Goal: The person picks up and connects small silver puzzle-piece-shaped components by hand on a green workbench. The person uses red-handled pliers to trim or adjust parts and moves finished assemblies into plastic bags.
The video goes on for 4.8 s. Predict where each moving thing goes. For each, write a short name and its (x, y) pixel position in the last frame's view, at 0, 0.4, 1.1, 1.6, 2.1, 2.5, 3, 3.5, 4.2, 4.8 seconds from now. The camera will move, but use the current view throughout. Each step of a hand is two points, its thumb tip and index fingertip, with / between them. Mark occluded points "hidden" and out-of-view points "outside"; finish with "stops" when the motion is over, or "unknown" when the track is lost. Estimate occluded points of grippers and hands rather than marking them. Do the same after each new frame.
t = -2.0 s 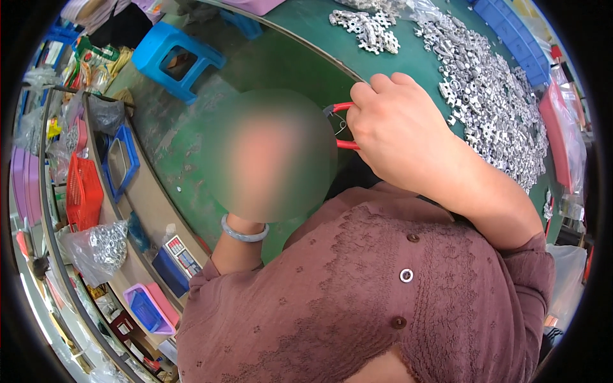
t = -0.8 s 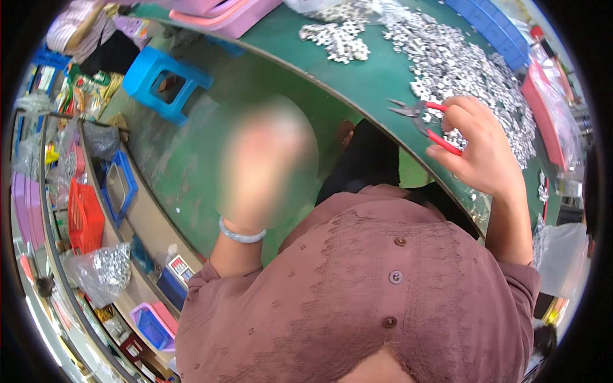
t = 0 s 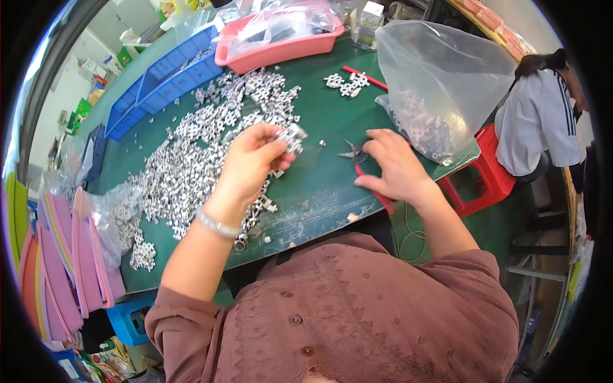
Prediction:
red-handled pliers: (365, 163) (362, 163) (379, 165) (377, 130) stops
silver puzzle-shaped piece: (291, 138) (338, 91) (335, 98) stops
left hand: (285, 142)/(285, 133) (332, 99)/(331, 91) (215, 181)/(215, 171) (263, 242)/(257, 210) (256, 224)/(253, 204) (264, 237)/(268, 219) (234, 248)/(203, 222) (233, 243)/(202, 222) (211, 219)/(205, 214) (208, 229)/(199, 224)
right hand: (364, 178)/(370, 147) (354, 176)/(364, 150) (358, 148)/(355, 139) (297, 155)/(292, 142) (283, 182)/(271, 170) (263, 192)/(243, 176) (253, 210)/(231, 193) (234, 209)/(220, 197) (229, 208)/(218, 200) (220, 217)/(208, 210)

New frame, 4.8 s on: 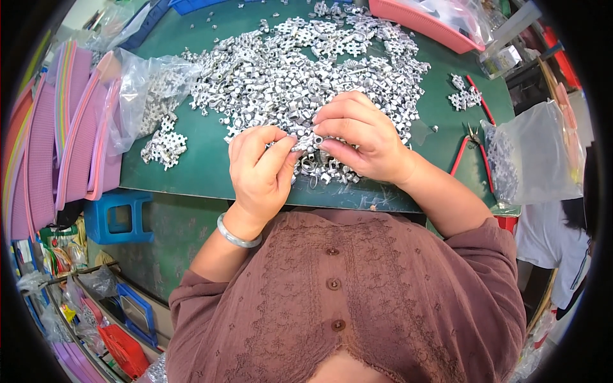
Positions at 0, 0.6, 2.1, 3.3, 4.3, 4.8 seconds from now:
silver puzzle-shaped piece: (306, 142) (311, 138) (315, 126) (322, 132) (335, 134) (326, 127)
left hand: (295, 150)/(292, 139) (289, 145)/(307, 125) (303, 138)/(306, 127) (314, 145)/(317, 136) (331, 150)/(324, 108) (322, 142)/(316, 117)
right hand: (326, 144)/(324, 129) (331, 138)/(329, 132) (337, 128)/(329, 121) (337, 127)/(331, 121) (341, 124)/(328, 118) (347, 118)/(334, 117)

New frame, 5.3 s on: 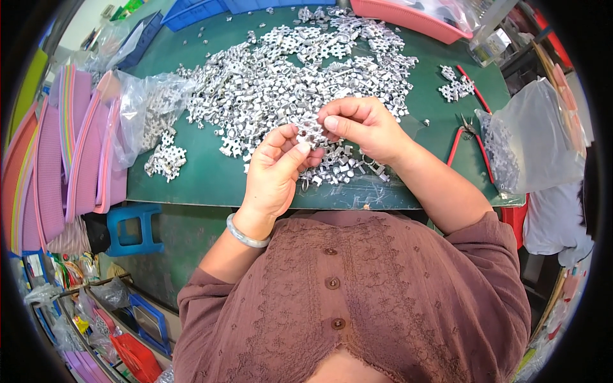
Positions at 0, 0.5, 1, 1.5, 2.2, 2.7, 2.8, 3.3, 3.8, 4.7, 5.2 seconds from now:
silver puzzle-shaped piece: (311, 132) (287, 148) (286, 156) (284, 159) (276, 163) (275, 170) (269, 174) (268, 179) (287, 173) (286, 169) (286, 167)
silver puzzle-shaped piece: (447, 72) (447, 72) (447, 72) (455, 57) (469, 66) stops
left hand: (301, 146)/(301, 129) (282, 155)/(299, 125) (281, 156)/(297, 136) (278, 161)/(293, 143) (268, 161)/(285, 146) (259, 151)/(282, 150) (257, 153)/(279, 149) (264, 163)/(277, 155) (310, 170)/(306, 151) (302, 159)/(302, 143) (313, 162)/(310, 153)
right hand: (327, 120)/(319, 122) (397, 106)/(392, 91) (446, 108)/(448, 91) (448, 66)/(457, 65) (441, 81)/(440, 73) (379, 107)/(373, 98) (360, 118)/(355, 111) (336, 159)/(322, 144) (329, 154)/(324, 148) (338, 145)/(326, 124) (338, 140)/(329, 120)

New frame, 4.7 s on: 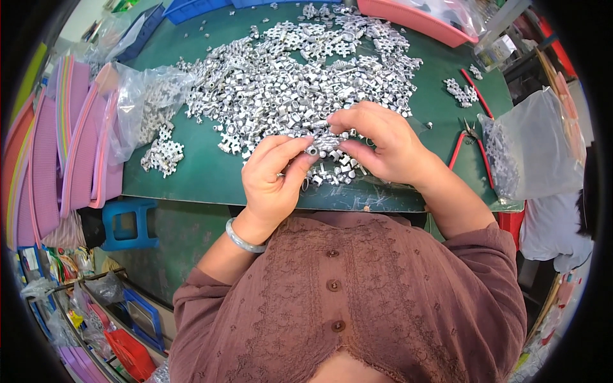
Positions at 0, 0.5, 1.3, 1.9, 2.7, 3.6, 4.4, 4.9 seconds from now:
silver puzzle-shaped piece: (290, 166) (290, 163) (312, 174) (311, 173) (312, 173) (312, 171) (310, 164) (284, 162)
silver puzzle-shaped piece: (325, 145) (327, 144) (336, 139) (333, 141) (332, 141) (330, 138) (324, 145) (277, 151)
left hand: (307, 156)/(309, 140) (319, 159)/(316, 151) (316, 151)/(327, 155) (311, 147)/(326, 154) (316, 150)/(337, 157) (307, 138)/(335, 155) (298, 135)/(329, 136) (280, 144)/(295, 132)
right hand: (346, 143)/(335, 121) (346, 139)/(337, 118) (348, 123)/(335, 117) (346, 126)/(337, 120) (349, 120)/(343, 124) (348, 123)/(343, 126) (346, 149)/(341, 144) (342, 142)/(335, 135)

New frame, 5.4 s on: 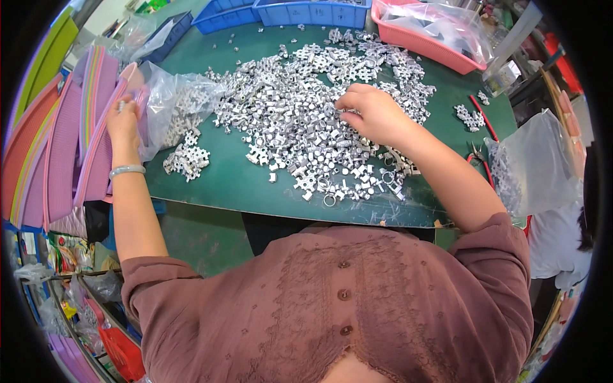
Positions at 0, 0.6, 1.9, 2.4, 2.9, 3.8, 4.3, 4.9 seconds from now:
clear plastic bag of silver pieces: (175, 107) (180, 105) (180, 82) (183, 99) stops
silver puzzle-shaped piece: hidden (332, 103) (312, 95) (327, 111) (347, 145) (345, 148) (353, 149) (352, 148)
left hand: (134, 102)/(132, 94) (172, 103)/(179, 96) (187, 86)/(186, 88) (270, 140)/(267, 111) (332, 151)/(334, 133) (335, 161)/(334, 144) (335, 156)/(341, 153) (333, 155)/(343, 151)
right hand: (346, 114)/(342, 107) (340, 108)/(338, 104) (327, 94)/(329, 94) (342, 115)/(340, 115) (359, 153)/(362, 136) (365, 151)/(363, 143) (367, 135)/(356, 133) (366, 135)/(354, 131)

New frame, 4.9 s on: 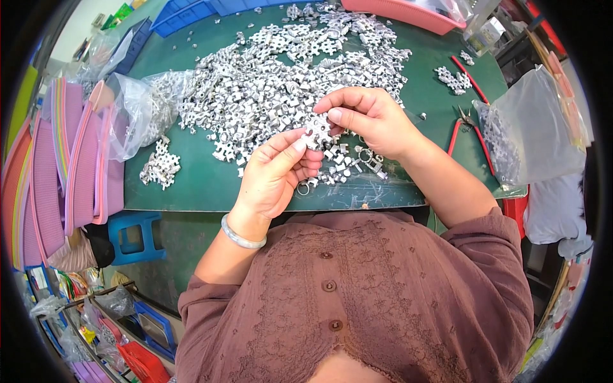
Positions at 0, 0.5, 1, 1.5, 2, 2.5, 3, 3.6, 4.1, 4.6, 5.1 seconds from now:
silver puzzle-shaped piece: (317, 130) (317, 133) (318, 130) (298, 132) (256, 152) hidden hidden hidden hidden hidden hidden
silver puzzle-shaped piece: hidden hidden hidden hidden hidden hidden hidden (300, 130) (308, 131) (313, 130) (306, 132)
left hand: (297, 141)/(309, 134) (297, 142)/(308, 133) (289, 134)/(310, 137) (273, 131)/(296, 135) (239, 137)/(255, 126) (246, 143)/(247, 135) (280, 146)/(277, 133) (285, 147)/(281, 132) (302, 137)/(297, 114) (302, 135)/(299, 115) (300, 142)/(294, 119)
right hand: (331, 113)/(317, 110) (329, 112)/(322, 118) (328, 113)/(324, 117) (329, 105)/(321, 109) (326, 122)/(324, 116) (321, 127)/(314, 120) (331, 128)/(329, 124) (327, 129)/(325, 128) (326, 133)/(315, 124) stops

